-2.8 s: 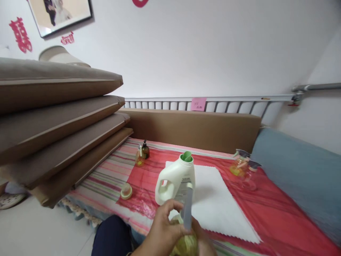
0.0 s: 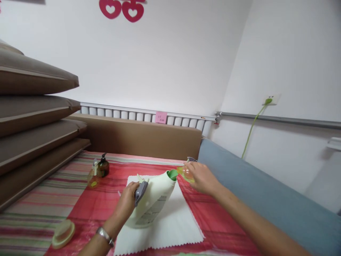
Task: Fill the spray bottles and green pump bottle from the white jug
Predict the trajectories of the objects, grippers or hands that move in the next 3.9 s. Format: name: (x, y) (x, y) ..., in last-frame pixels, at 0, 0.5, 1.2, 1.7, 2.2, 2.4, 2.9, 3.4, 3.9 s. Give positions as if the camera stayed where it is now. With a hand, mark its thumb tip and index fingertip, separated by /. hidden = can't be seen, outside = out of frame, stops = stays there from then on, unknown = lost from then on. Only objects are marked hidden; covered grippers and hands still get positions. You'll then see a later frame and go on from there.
white jug with green spout: (153, 200) (152, 200) (152, 201) (147, 201) (136, 203) (135, 203) (136, 199) stops
translucent yellow-green spray bottle body: (189, 174) (187, 171) (185, 168) (181, 162) (166, 178) (169, 194) (157, 234) (134, 248) (135, 248)
gray trigger spray head with tube: (141, 191) (141, 191) (141, 191) (136, 192) (119, 199) (117, 198) (96, 188) (73, 190) (91, 192)
left hand: (137, 191)/(143, 191) (138, 191)/(143, 192) (137, 191)/(143, 193) (134, 194)/(138, 192) (121, 206)/(124, 196) (121, 206)/(123, 195) (109, 193)/(108, 183) (97, 197)/(104, 177) (111, 205)/(117, 184)
right hand: (192, 178)/(184, 165) (194, 172)/(181, 162) (188, 168)/(177, 163) (175, 166)/(169, 164) (162, 183)/(161, 164) (164, 196)/(172, 178) (154, 248)/(157, 215) outside/(136, 225) outside/(136, 224)

